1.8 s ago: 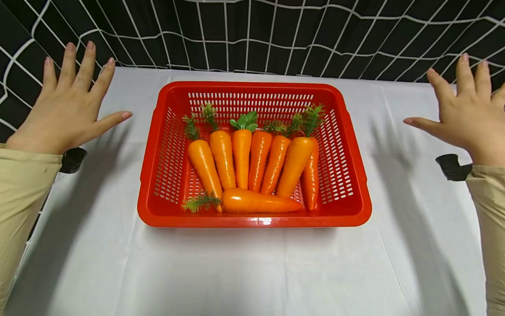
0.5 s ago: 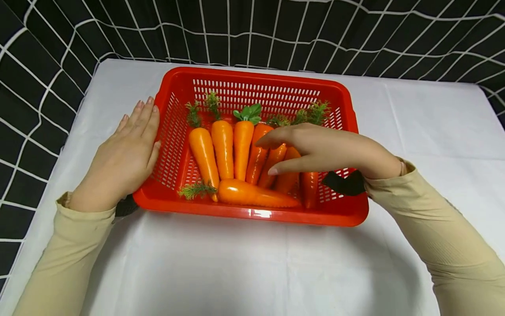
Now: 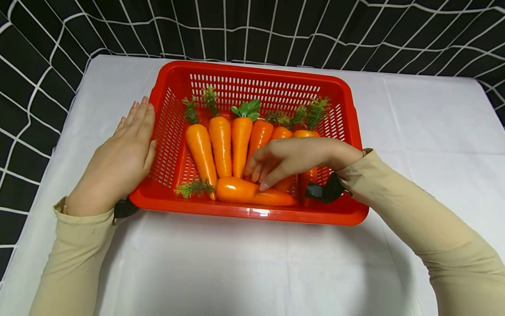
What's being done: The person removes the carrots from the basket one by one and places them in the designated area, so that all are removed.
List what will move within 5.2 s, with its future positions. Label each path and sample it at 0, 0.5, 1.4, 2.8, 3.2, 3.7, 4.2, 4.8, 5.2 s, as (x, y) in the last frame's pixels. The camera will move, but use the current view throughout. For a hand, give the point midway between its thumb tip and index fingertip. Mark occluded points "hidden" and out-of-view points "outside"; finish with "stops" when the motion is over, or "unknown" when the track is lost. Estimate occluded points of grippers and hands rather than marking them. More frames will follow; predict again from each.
orange carrot with green top: (251, 193) (255, 192) (287, 159) (379, 133) (369, 136) stops
right hand: (265, 181) (281, 192) (316, 176) (379, 152) (370, 155) stops

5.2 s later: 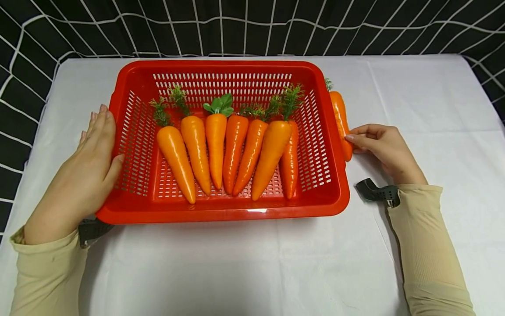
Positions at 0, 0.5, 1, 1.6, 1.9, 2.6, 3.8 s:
orange carrot with green top: (341, 121) (339, 136) stops
large light-orange carrot: (271, 155) (271, 155) (271, 155) (271, 153) (264, 152) (263, 163) (256, 186)
right hand: (348, 139) (358, 125) (322, 115) (292, 132) (285, 126) (262, 152) (281, 190)

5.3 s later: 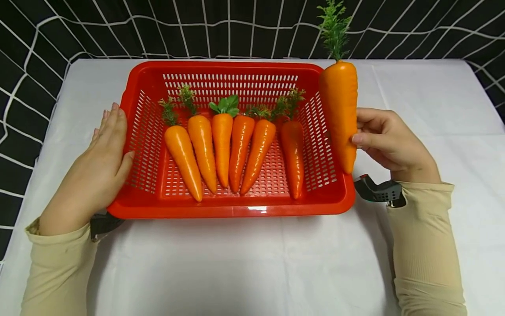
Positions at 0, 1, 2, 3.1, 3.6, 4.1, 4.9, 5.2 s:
large light-orange carrot: hidden hidden (365, 119) (360, 120) (358, 120) (357, 120) (356, 120) (349, 122)
right hand: (346, 132) (378, 119) (370, 134) (371, 134) (368, 134) (368, 134) (370, 134) (374, 131)

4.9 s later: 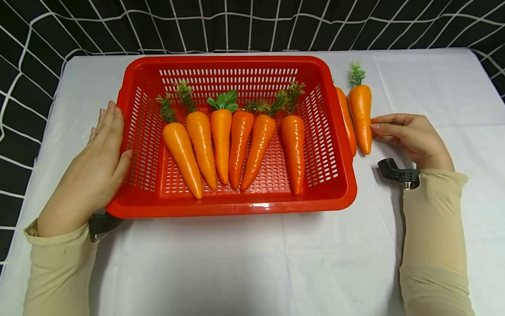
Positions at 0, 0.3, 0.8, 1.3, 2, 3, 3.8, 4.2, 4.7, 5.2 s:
glossy dark-orange carrot: (259, 148) (259, 148) (259, 148) (259, 148) (259, 148) (262, 151) (254, 149) (253, 148) (254, 126) (278, 118)
right hand: (372, 128) (376, 125) (388, 105) (346, 100) (278, 117) (270, 132) (261, 136) (259, 139) (260, 119) (283, 114)

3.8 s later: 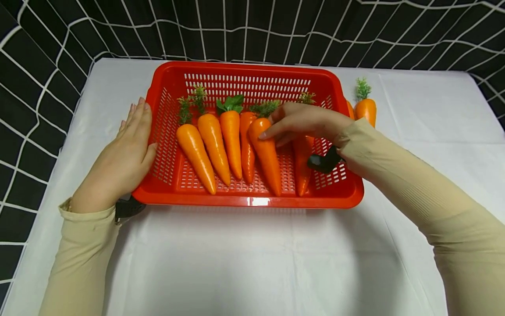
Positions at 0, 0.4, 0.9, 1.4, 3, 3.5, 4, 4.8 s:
glossy dark-orange carrot: (266, 152) (264, 151) (267, 130) (291, 123) (408, 100) (408, 96) (412, 96) (407, 89)
right hand: (273, 140) (271, 143) (274, 124) (296, 119) (408, 100) (403, 99) (403, 100) (385, 107)

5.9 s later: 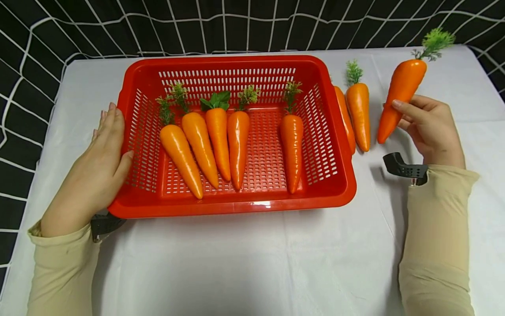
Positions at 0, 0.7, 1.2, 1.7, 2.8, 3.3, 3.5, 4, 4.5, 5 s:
glossy dark-orange carrot: hidden (385, 112) (386, 115) (388, 119) (377, 110) (377, 110) (374, 116) stops

